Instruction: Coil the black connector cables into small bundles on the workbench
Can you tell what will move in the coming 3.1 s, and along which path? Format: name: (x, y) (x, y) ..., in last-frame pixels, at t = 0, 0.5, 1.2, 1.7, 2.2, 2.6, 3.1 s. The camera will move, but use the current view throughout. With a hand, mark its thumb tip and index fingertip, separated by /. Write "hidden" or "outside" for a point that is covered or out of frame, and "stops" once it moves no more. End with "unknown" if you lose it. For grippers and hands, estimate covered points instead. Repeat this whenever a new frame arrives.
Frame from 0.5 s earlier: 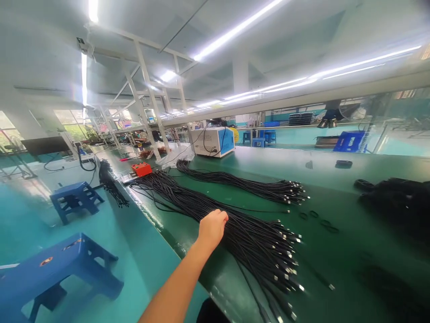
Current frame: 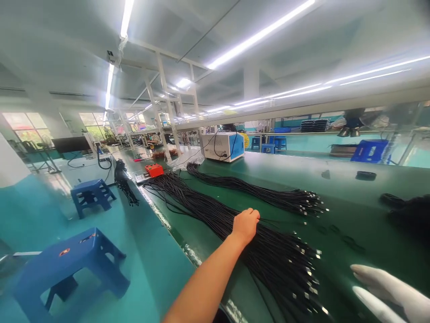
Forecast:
black connector cable: (259, 221) (363, 295) (407, 273) outside outside outside outside
left hand: (259, 218)/(258, 215) (345, 270)/(351, 270) (328, 273)/(327, 284) (372, 296)/(370, 304) unknown

